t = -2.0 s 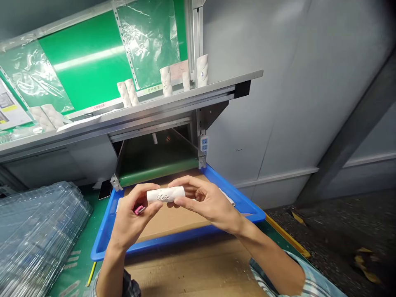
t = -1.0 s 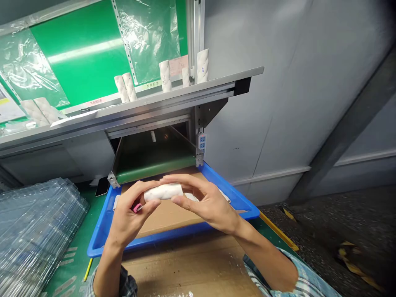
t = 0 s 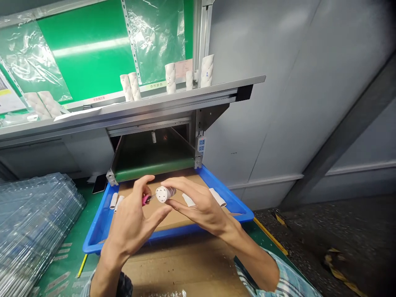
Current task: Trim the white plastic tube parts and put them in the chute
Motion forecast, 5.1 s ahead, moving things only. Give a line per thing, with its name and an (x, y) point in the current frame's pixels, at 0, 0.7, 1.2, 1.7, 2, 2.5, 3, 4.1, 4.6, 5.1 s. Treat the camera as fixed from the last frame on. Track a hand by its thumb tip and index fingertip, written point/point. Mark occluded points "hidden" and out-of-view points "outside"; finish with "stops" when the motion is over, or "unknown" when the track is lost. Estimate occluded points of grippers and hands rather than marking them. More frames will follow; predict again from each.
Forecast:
white plastic tube: (164, 194) (175, 206) (176, 209) (176, 205) (175, 204) (176, 199) (177, 199) (178, 195) (176, 198) (176, 198)
pink trimming knife: (146, 199) (154, 208) (158, 209) (156, 208) (157, 207) (158, 204) (159, 206) (150, 196) (106, 216) (104, 221)
left hand: (163, 200)/(154, 180) (173, 212)/(154, 214) (173, 214)/(154, 217) (171, 212)/(153, 217) (171, 211)/(154, 215) (169, 205)/(154, 214) (169, 207)/(156, 217) (149, 197)/(155, 182) (156, 205)/(165, 190) (155, 205)/(164, 192)
right hand: (166, 201)/(161, 186) (176, 210)/(157, 197) (177, 212)/(156, 201) (173, 211)/(158, 199) (172, 210)/(160, 195) (168, 205)/(165, 193) (171, 202)/(170, 196) (169, 200)/(162, 186) (170, 203)/(164, 191) (171, 202)/(162, 192)

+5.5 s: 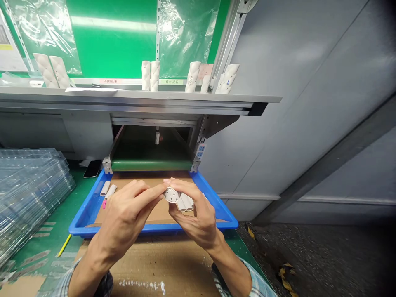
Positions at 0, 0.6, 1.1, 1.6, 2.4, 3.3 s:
white plastic tube: (171, 195) (170, 201) (167, 212) (174, 186) (169, 193) (178, 184)
pink trimming knife: (105, 204) (149, 207) (145, 214) (142, 201) (153, 196) (152, 195)
left hand: (157, 197)/(169, 185) (173, 209)/(178, 186) (174, 216)/(184, 209) (165, 195)/(158, 183) (173, 199)/(151, 203) (174, 199)/(164, 184)
right hand: (171, 196)/(170, 185) (168, 207)/(183, 174) (171, 210)/(177, 178) (172, 190)/(169, 173) (166, 199)/(161, 179) (180, 183)/(175, 174)

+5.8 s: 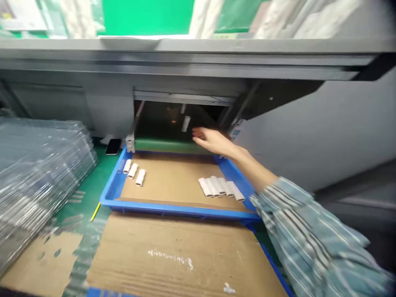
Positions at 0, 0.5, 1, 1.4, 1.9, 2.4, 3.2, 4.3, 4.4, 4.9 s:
white plastic tube: (186, 124) (177, 126) (219, 180) (245, 163) (219, 161) (219, 162) (220, 160) (218, 161) (216, 164) (213, 174)
pink trimming knife: hidden hidden hidden (195, 176) (180, 173) (182, 174) (179, 172) (194, 168) (190, 168) (195, 175)
right hand: (195, 139)/(192, 133) (174, 131)/(179, 123) (202, 190)/(211, 172) (259, 178)/(241, 150) (232, 170)/(226, 152) (232, 169)/(225, 152) (235, 168)/(223, 146) (217, 167)/(214, 149) (217, 170)/(211, 151) (208, 183)/(200, 162)

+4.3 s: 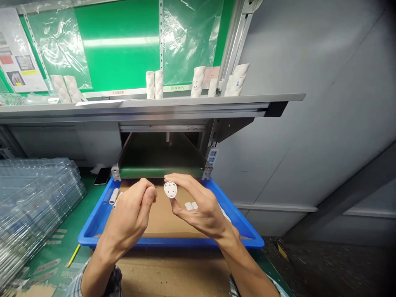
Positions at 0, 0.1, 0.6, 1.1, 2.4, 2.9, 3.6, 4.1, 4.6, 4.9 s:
white plastic tube: (170, 190) (169, 192) (167, 202) (165, 203) (165, 201) (167, 198) (167, 200) (164, 199) (171, 190) (169, 191)
pink trimming knife: (154, 196) (152, 197) (154, 203) (156, 201) (157, 202) (158, 200) (114, 223) (154, 206) (159, 189) (161, 192)
left hand: (152, 189)/(154, 198) (159, 194)/(155, 201) (174, 206)/(153, 209) (176, 209)/(153, 209) (172, 205)/(155, 209) (170, 201)/(155, 210) (172, 205)/(161, 213) (170, 202)/(157, 206) (154, 195)/(162, 177) (157, 197)/(166, 182)
right hand: (173, 194)/(164, 180) (174, 197)/(162, 182) (166, 210)/(154, 192) (167, 211)/(156, 195) (170, 206)/(160, 191) (167, 200)/(166, 190) (169, 202)/(169, 193) (162, 203)/(157, 185) (170, 196)/(169, 182) (170, 196)/(167, 183)

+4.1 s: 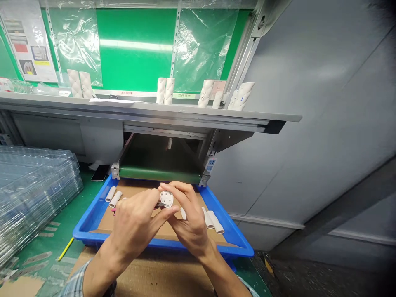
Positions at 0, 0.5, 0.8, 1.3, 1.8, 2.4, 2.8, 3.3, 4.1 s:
white plastic tube: (166, 199) (174, 191) (172, 192) (171, 194) (165, 201) (170, 189) (168, 193) (167, 195) (168, 199)
pink trimming knife: (157, 205) (163, 189) (165, 192) (108, 209) (144, 210) (145, 194) (153, 198) (153, 200) (153, 212)
left hand: (173, 202)/(159, 205) (158, 194)/(166, 177) (160, 197)/(170, 183) (157, 197)/(169, 184) (167, 206)/(176, 195) (155, 191)/(148, 187) (173, 202)/(153, 203) (170, 201)/(150, 208) (171, 205)/(170, 194)
right hand: (164, 203)/(162, 184) (171, 197)/(173, 183) (171, 197)/(171, 184) (171, 197)/(170, 185) (165, 207)/(180, 173) (166, 196)/(166, 181) (166, 198)/(166, 185) (166, 199)/(165, 188) (174, 184)/(162, 182)

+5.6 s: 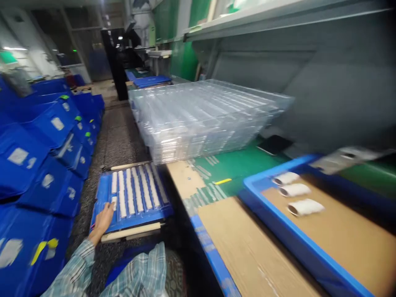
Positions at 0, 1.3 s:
left hand: (124, 208)/(121, 203) outside

